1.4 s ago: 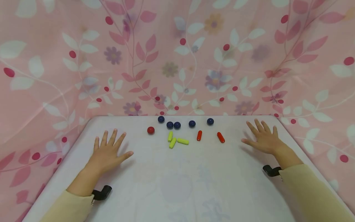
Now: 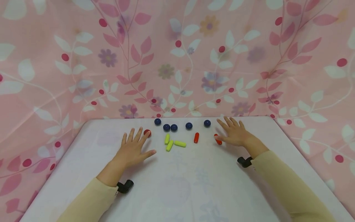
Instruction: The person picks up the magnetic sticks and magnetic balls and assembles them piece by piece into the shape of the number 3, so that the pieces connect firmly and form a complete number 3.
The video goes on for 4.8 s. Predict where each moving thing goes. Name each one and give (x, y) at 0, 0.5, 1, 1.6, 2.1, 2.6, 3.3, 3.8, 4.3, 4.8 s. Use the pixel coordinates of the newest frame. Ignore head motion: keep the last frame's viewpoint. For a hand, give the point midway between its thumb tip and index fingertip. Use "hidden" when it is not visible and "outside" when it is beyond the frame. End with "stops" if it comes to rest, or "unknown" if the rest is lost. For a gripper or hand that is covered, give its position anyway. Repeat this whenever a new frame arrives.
yellow-green magnetic stick: (167, 139) (167, 139) (167, 139) (167, 139) (168, 137) (168, 137) (167, 137) (170, 144) (176, 154) (182, 162)
dark blue magnetic ball: (207, 123) (207, 123) (207, 123) (207, 123) (206, 124) (207, 124) (207, 128) (207, 136) (204, 146) (199, 157)
right hand: (216, 128) (212, 127) (208, 126) (205, 123) (204, 123) (204, 124) (205, 128) (205, 137) (202, 148) (199, 159)

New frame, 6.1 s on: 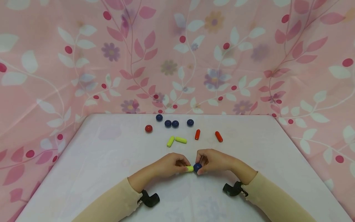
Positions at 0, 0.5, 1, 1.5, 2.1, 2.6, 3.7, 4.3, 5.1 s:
left hand: (188, 170) (186, 172) (184, 171) (179, 159) (165, 138) (153, 127) (150, 127) (149, 128) (155, 130)

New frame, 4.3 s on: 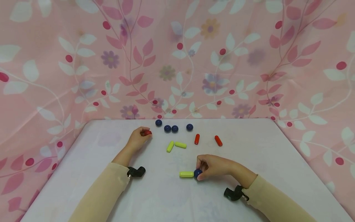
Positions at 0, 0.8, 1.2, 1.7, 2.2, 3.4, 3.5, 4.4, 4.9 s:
red magnetic ball: (148, 133) (154, 135) (159, 142) (163, 155) (168, 168) (175, 174) stops
left hand: (149, 133) (154, 135) (159, 142) (165, 155) (168, 170) (176, 176) stops
right hand: (197, 175) (197, 175) (197, 175) (197, 175) (197, 175) (197, 175) (197, 175) (197, 175) (203, 168)

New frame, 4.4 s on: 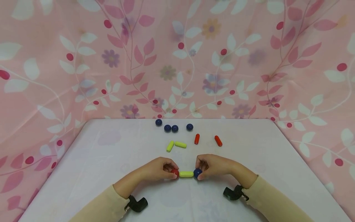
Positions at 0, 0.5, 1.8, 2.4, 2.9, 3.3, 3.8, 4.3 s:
red magnetic stick: (219, 141) (219, 141) (219, 141) (219, 141) (219, 142) (218, 146) (212, 151) (205, 157)
right hand: (197, 175) (204, 168) (219, 139) (216, 140) (216, 141) (215, 144) (210, 151) (203, 155)

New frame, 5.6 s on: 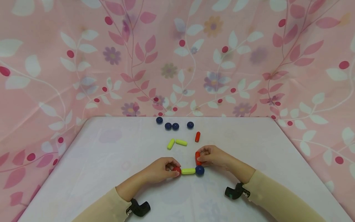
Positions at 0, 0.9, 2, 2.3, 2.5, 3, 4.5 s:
right hand: (196, 157) (198, 157) (200, 135) (197, 131) (196, 128) (193, 124) (190, 123)

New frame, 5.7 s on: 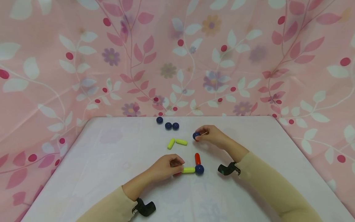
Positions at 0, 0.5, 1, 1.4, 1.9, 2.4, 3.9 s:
dark blue magnetic ball: (196, 136) (197, 142) (196, 144) (196, 145) (198, 145) (197, 148) (196, 150)
left hand: (183, 167) (191, 166) (197, 170) (198, 171) (198, 172) (198, 173) (194, 172)
right hand: (194, 136) (195, 142) (194, 144) (194, 146) (196, 145) (195, 148) (194, 149)

